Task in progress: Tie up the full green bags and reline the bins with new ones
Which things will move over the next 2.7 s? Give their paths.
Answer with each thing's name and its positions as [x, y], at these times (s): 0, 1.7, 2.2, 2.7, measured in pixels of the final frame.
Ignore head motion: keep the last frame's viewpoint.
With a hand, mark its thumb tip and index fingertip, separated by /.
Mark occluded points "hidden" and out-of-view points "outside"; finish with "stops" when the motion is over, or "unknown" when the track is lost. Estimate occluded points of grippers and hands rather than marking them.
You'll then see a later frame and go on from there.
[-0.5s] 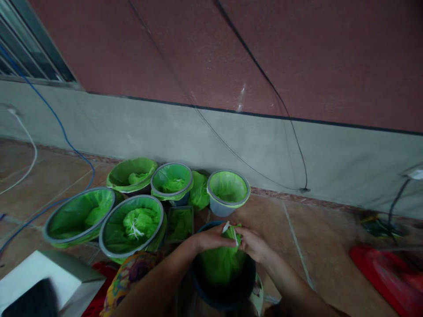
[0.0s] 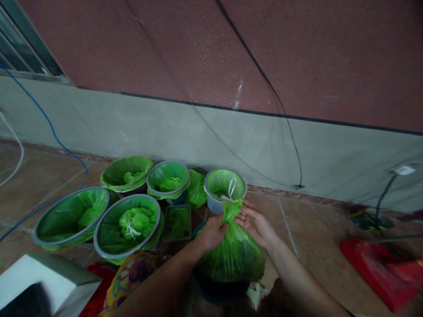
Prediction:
full tied green bag: [230, 249] [202, 198] [202, 193] [201, 188]
small white bin with green liner: [225, 188] [227, 187] [236, 193] [235, 192]
left hand: [230, 226]/[233, 214] [187, 183]/[190, 183] unknown
right hand: [241, 209]/[239, 201] [230, 196]/[230, 202] [244, 206]/[245, 209] [254, 199]/[261, 200]

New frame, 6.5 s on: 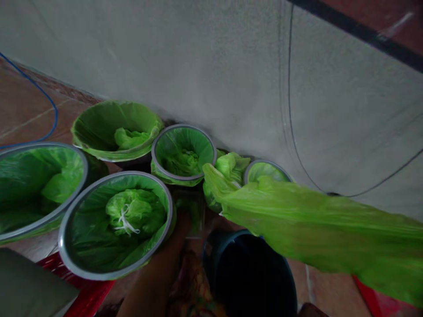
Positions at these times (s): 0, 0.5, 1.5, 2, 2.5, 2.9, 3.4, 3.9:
left hand: [193, 214]/[195, 211] [245, 254]/[246, 204] unknown

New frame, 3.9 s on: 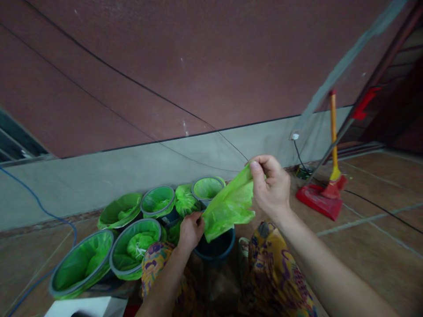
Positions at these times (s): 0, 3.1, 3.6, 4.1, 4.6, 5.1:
empty green bin bag: [229, 207] [262, 198] [279, 242] [272, 224] [248, 177] [270, 225]
left hand: [203, 219]/[207, 219] [209, 238]/[214, 230] [238, 296]/[244, 271] [222, 221]/[222, 223] [188, 218]/[185, 214] [216, 245]/[212, 252]
right hand: [252, 162]/[249, 167] [345, 196]/[346, 197] [355, 238]/[360, 242] [351, 225]/[355, 232] [347, 215]/[348, 215] unknown

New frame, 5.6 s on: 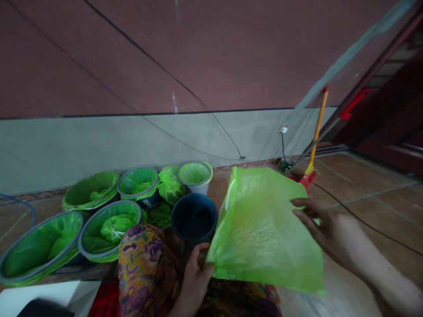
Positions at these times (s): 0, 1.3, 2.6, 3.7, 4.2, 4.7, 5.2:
empty green bin bag: [266, 231] [248, 230] [260, 231] [249, 241] [246, 240] [243, 237] [234, 219]
left hand: [214, 266]/[212, 248] [224, 197]/[224, 196] [215, 191]/[226, 198] [226, 215]/[224, 212] [208, 215]/[205, 212] [191, 206]/[185, 203] [179, 198]/[172, 178]
right hand: [295, 213]/[290, 207] [224, 197]/[219, 196] [221, 199]/[218, 195] [222, 192]/[219, 187] [266, 213]/[258, 214] unknown

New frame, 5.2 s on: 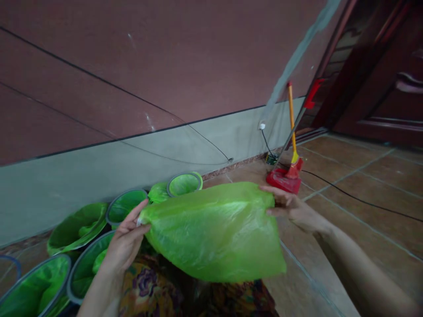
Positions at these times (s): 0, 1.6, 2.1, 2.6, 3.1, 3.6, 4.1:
empty green bin bag: [215, 232] [218, 248] [184, 242] [177, 237] [193, 234] [187, 233] [191, 230]
left hand: [155, 223]/[149, 202] [162, 262]/[165, 254] [148, 248]/[144, 231] [163, 231]/[162, 213] [188, 222]/[192, 222] [179, 227]/[185, 227] [172, 225]/[175, 229]
right hand: [266, 212]/[258, 189] [258, 217]/[248, 228] [218, 202]/[217, 198] [200, 223]/[195, 222] [189, 227]/[192, 225] [197, 214]/[199, 215] [208, 217]/[207, 219]

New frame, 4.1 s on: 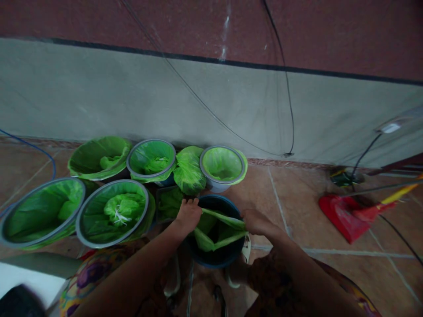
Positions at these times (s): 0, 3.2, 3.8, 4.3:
empty green bin bag: [217, 230] [220, 236] [215, 238] [213, 236]
left hand: [196, 212]/[197, 217] [194, 208]/[193, 211] [189, 204]/[189, 205] [201, 202]/[200, 205]
right hand: [244, 226]/[240, 226] [240, 203]/[238, 202] [235, 206]/[234, 208] [233, 211]/[233, 201]

